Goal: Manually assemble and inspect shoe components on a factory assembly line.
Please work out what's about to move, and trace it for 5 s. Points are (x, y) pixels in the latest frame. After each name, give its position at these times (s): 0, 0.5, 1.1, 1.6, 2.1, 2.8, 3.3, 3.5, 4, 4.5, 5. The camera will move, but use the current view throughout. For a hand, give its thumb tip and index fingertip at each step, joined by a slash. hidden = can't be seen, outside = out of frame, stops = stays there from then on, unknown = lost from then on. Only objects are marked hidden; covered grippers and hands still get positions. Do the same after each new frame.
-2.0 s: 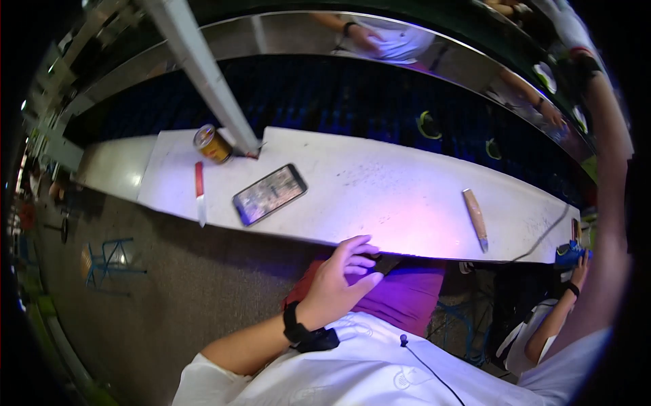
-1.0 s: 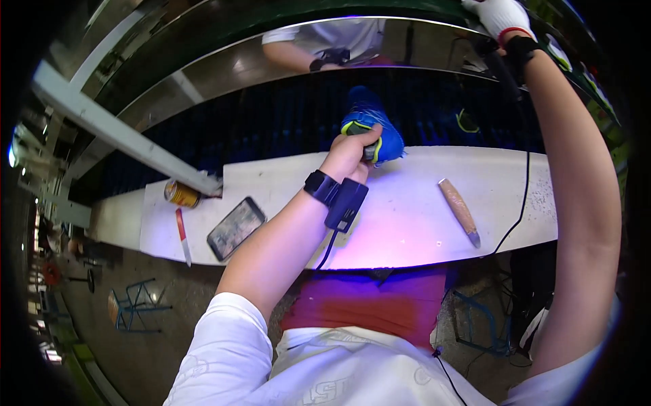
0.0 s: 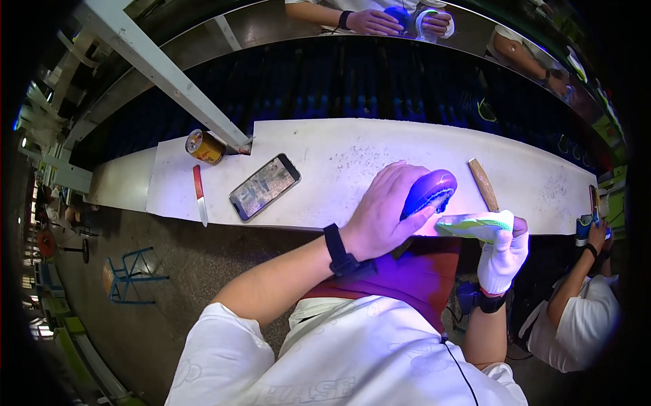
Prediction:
blue sneaker upper: (427, 193) (461, 214) (414, 227) (450, 231) (433, 221) (426, 215) (416, 213) (406, 205) (399, 190) (404, 221) (444, 213)
white and lime shoe sole: (472, 225) (415, 251) (410, 261) (406, 268) (391, 266) (344, 264) (339, 265) (335, 261) (353, 261) (421, 267) (429, 265)
left hand: (429, 207)/(425, 174) (405, 248)/(404, 230) (408, 278)/(391, 254) (401, 284)/(380, 266) (400, 277)/(394, 246) (354, 297)/(354, 232) (335, 274)/(334, 243) (334, 267)/(325, 218) (347, 272)/(352, 216) (406, 269)/(401, 248) (423, 271)/(410, 251)
right hand: (504, 230)/(499, 220) (427, 257)/(439, 243) (413, 274)/(429, 250) (406, 279)/(422, 263) (383, 278)/(414, 265) (362, 265)/(369, 247) (355, 258)/(374, 235) (351, 254)/(362, 237) (368, 254)/(392, 236) (408, 293)/(430, 245) (424, 286)/(442, 247)

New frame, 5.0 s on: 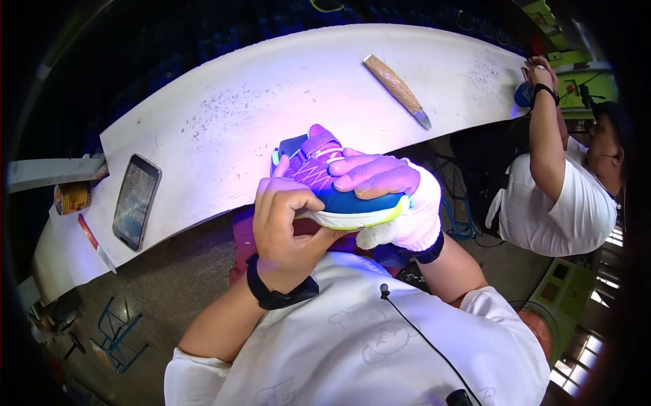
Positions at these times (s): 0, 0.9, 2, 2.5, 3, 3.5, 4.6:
blue sneaker upper: (328, 173) (267, 150) (367, 153) (299, 188) hidden hidden hidden
white and lime shoe sole: (351, 217) (321, 127) (375, 125) (327, 214) hidden hidden hidden
blue sneaker upper: (328, 4) (328, 4) (328, 4) (328, 4) (328, 4) (328, 4) (258, 153)
left hand: (348, 220)/(318, 207) (306, 184)/(266, 108) (367, 186)/(334, 127) (326, 243)/(296, 180) (305, 241)/(262, 184) (235, 165)/(204, 138) (247, 147)/(236, 133)
right hand: (353, 250)/(358, 195) (306, 156)/(282, 76) (396, 102)/(330, 90) (318, 202)/(318, 136) unknown

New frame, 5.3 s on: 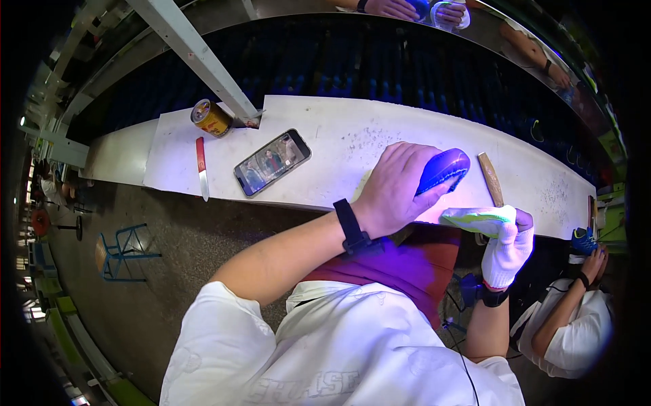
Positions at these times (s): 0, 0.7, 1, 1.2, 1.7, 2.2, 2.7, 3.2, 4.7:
blue sneaker upper: (439, 173) (423, 199) (421, 213) (421, 218) (431, 200) (447, 177) (465, 182) (428, 201) (413, 218)
white and lime shoe sole: (476, 218) (420, 229) (413, 243) (414, 250) (414, 254) (433, 258) (468, 278) (457, 263) (409, 256)
left hand: (442, 188)/(435, 154) (401, 234)/(400, 217) (405, 257)/(383, 231) (406, 275)/(384, 245) (398, 225)/(428, 191) (429, 231)/(435, 192) (472, 205)/(464, 175) (424, 224)/(432, 188) (399, 272)/(378, 247)
right hand: (508, 222)/(505, 209) (435, 235)/(441, 223) (417, 250)/(431, 240) (411, 261)/(428, 247) (407, 269)/(431, 257) (439, 273)/(456, 255) (498, 302)/(500, 280) (479, 282)/(485, 265) (409, 271)/(428, 254)

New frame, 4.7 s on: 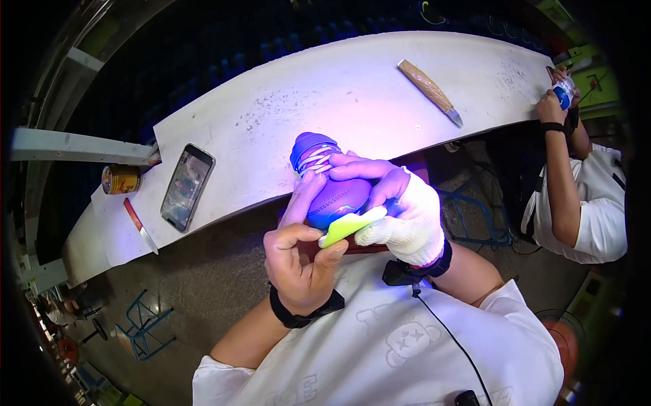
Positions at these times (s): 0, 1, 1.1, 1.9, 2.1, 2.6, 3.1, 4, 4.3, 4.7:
blue sneaker upper: (330, 183) (325, 167) (326, 166) (297, 183) (294, 187) (277, 204) (345, 166) (386, 158) (386, 155) (321, 138)
white and lime shoe sole: (351, 225) (360, 196) (362, 193) (297, 221) (294, 225) (287, 235) (358, 202) (409, 186) (394, 179) (363, 121)
left hand: (347, 248)/(312, 229) (364, 214)/(336, 189) (364, 213)/(341, 186) (315, 239)/(287, 188) (321, 250)/(288, 195) (289, 238)/(240, 176) (327, 223)/(325, 168) (399, 199)/(378, 181) (365, 198)/(354, 168) (352, 168)/(333, 88)
right hand: (356, 245)/(374, 213) (385, 184)/(395, 171) (383, 179)/(391, 164) (321, 220)/(329, 189) (320, 227)/(330, 193) (303, 234)/(308, 206) (355, 217)/(382, 151) (413, 203)/(419, 155) (418, 181)/(419, 144) (414, 123)/(368, 84)

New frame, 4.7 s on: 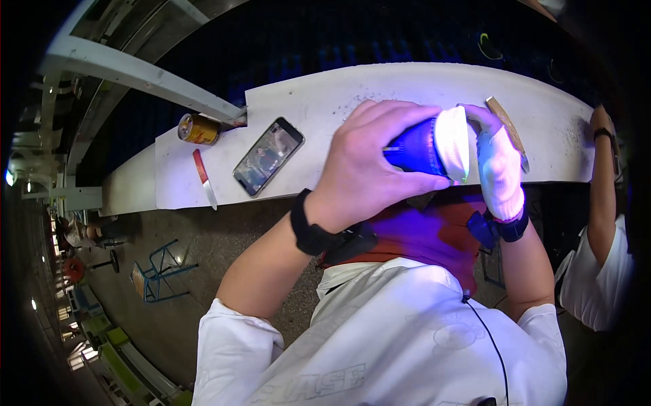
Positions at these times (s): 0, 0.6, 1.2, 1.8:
blue sneaker upper: (415, 148) (401, 126) (454, 113) (468, 168)
white and lime shoe sole: (454, 144) (442, 112) (469, 103) (486, 193)
left hand: (434, 182)/(438, 109) (420, 155)/(403, 119) (471, 140)/(429, 98) (449, 215)/(465, 143)
right hand: (495, 158)/(460, 111) (439, 68)/(427, 74) (477, 70)/(449, 78) (480, 198)/(485, 133)

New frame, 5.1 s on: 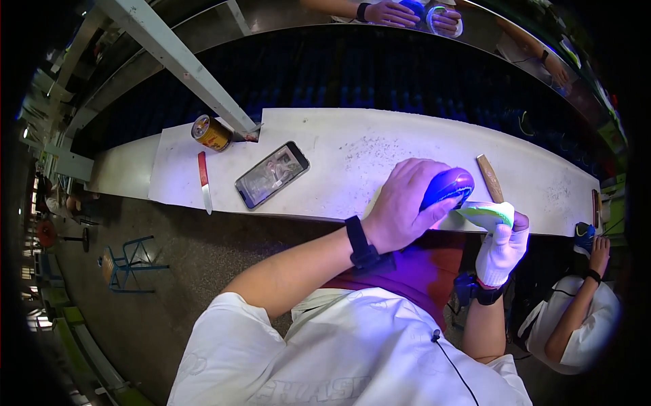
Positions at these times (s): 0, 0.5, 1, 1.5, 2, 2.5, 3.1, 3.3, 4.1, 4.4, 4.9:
blue sneaker upper: (446, 189) (437, 204) (437, 226) (429, 220) (403, 214) (394, 222) (366, 217) (415, 210) (432, 218) (449, 223) (463, 219)
white and lime shoe sole: (484, 214) (431, 240) (424, 259) (413, 260) (379, 248) (364, 253) (369, 247) (414, 242) (442, 261) (449, 260) (460, 242)
left hand: (452, 201)/(444, 166) (414, 236)/(417, 224) (416, 271)/(393, 251) (418, 270)/(411, 236) (390, 252)/(386, 225) (368, 264)/(362, 238) (359, 252)/(348, 197) (393, 252)/(405, 208) (434, 263)/(423, 246) (439, 265)/(431, 242) (436, 245)/(447, 213)
right hand: (501, 224)/(501, 214) (445, 248)/(456, 233) (423, 267)/(439, 253) (403, 270)/(433, 257) (389, 253)/(405, 233) (379, 259)/(401, 236) (370, 247)/(389, 234) (407, 258)/(443, 226) (425, 289)/(446, 239) (448, 278)/(465, 252) (492, 242)/(487, 229)

